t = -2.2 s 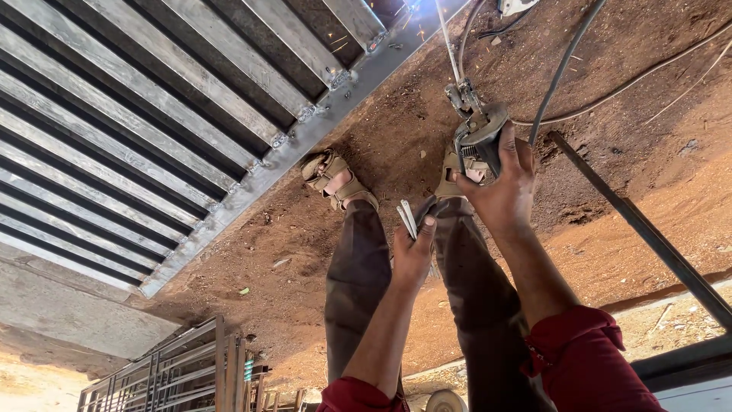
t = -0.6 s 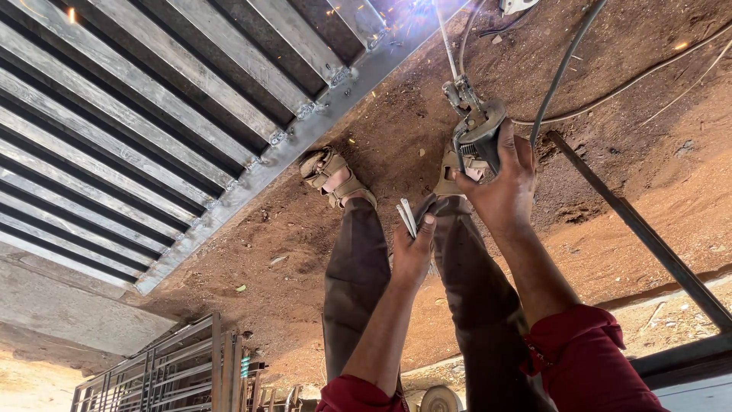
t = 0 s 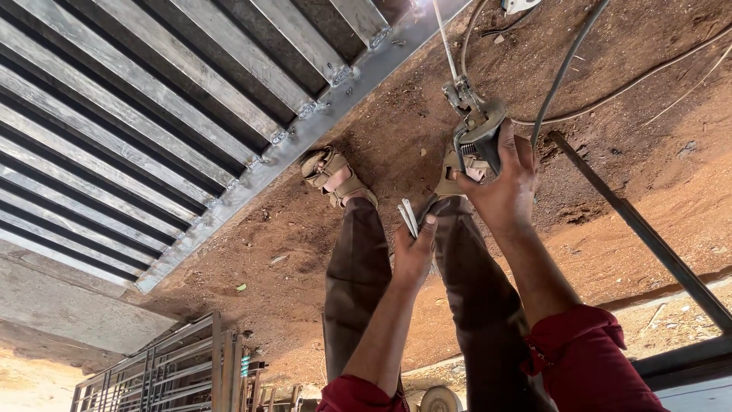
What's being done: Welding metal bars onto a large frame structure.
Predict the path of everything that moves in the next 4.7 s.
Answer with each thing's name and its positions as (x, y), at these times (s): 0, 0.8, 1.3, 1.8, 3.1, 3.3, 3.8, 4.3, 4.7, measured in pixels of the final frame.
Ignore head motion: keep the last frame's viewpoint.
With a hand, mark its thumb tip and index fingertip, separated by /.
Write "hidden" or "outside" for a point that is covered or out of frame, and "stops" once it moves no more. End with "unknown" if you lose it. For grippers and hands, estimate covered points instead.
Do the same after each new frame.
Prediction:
right hand: (455, 176)/(508, 117) (456, 175)/(509, 117) (455, 172)/(511, 117) (458, 173)/(509, 113) (453, 169)/(499, 112) (452, 168)/(497, 111) stops

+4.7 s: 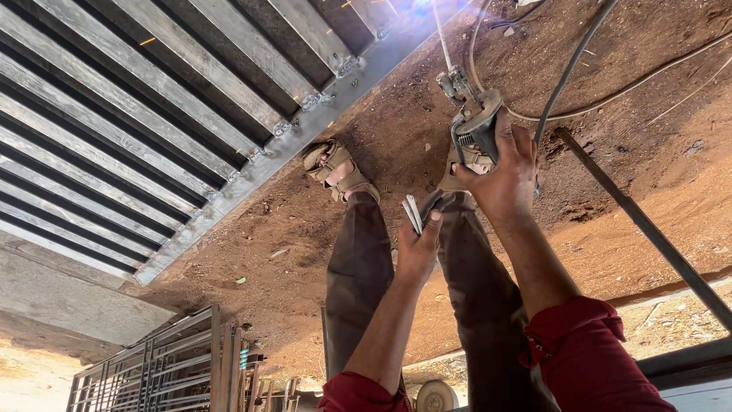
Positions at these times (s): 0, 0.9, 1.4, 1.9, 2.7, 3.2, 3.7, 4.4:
welding electrode holder with cable: (477, 116) (476, 116) (475, 115) (486, 150) hidden hidden hidden hidden
bundle of welding rods: (413, 215) (413, 215) (414, 215) (414, 220) (179, 218) outside hidden hidden
right hand: (456, 170)/(504, 104) (455, 170)/(503, 106) (454, 168)/(501, 103) (463, 192)/(517, 141) unknown

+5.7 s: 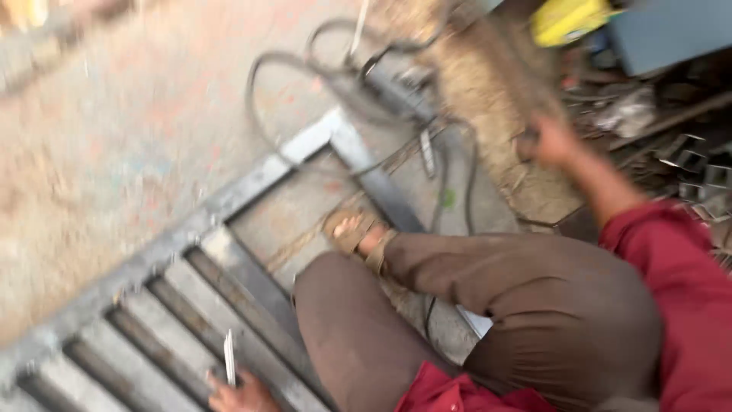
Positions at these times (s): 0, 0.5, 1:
bundle of welding rods: (230, 360) outside outside
right hand: (515, 150)/(523, 128) (523, 277)/(534, 258) (499, 324)/(508, 304)

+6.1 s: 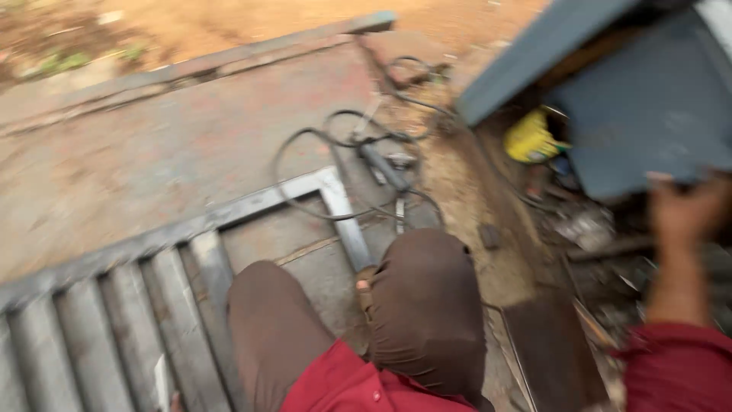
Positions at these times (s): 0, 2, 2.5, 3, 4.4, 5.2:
welding electrode holder with cable: (381, 164) (381, 164) (381, 164) (381, 164) (449, 168) (405, 199)
bundle of welding rods: (162, 386) hidden hidden (124, 396) outside outside

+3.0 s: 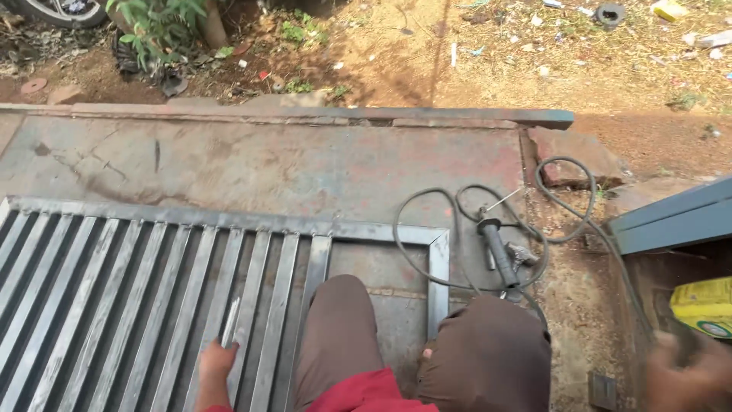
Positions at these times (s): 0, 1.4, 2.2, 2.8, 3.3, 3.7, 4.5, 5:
welding electrode holder with cable: (495, 246) (599, 298) (534, 303) (490, 293) (487, 292) stops
bundle of welding rods: (230, 326) (242, 406) (243, 406) (239, 392) (234, 392) stops
left hand: (240, 341)/(217, 339) (264, 395)/(240, 398) (266, 399)/(240, 401) (242, 406)/(223, 409) stops
right hand: (609, 331)/(640, 324) (590, 350)/(586, 323) (512, 323)/(536, 301) (470, 318)/(509, 288) (467, 316)/(505, 288) (465, 313)/(501, 286) stops

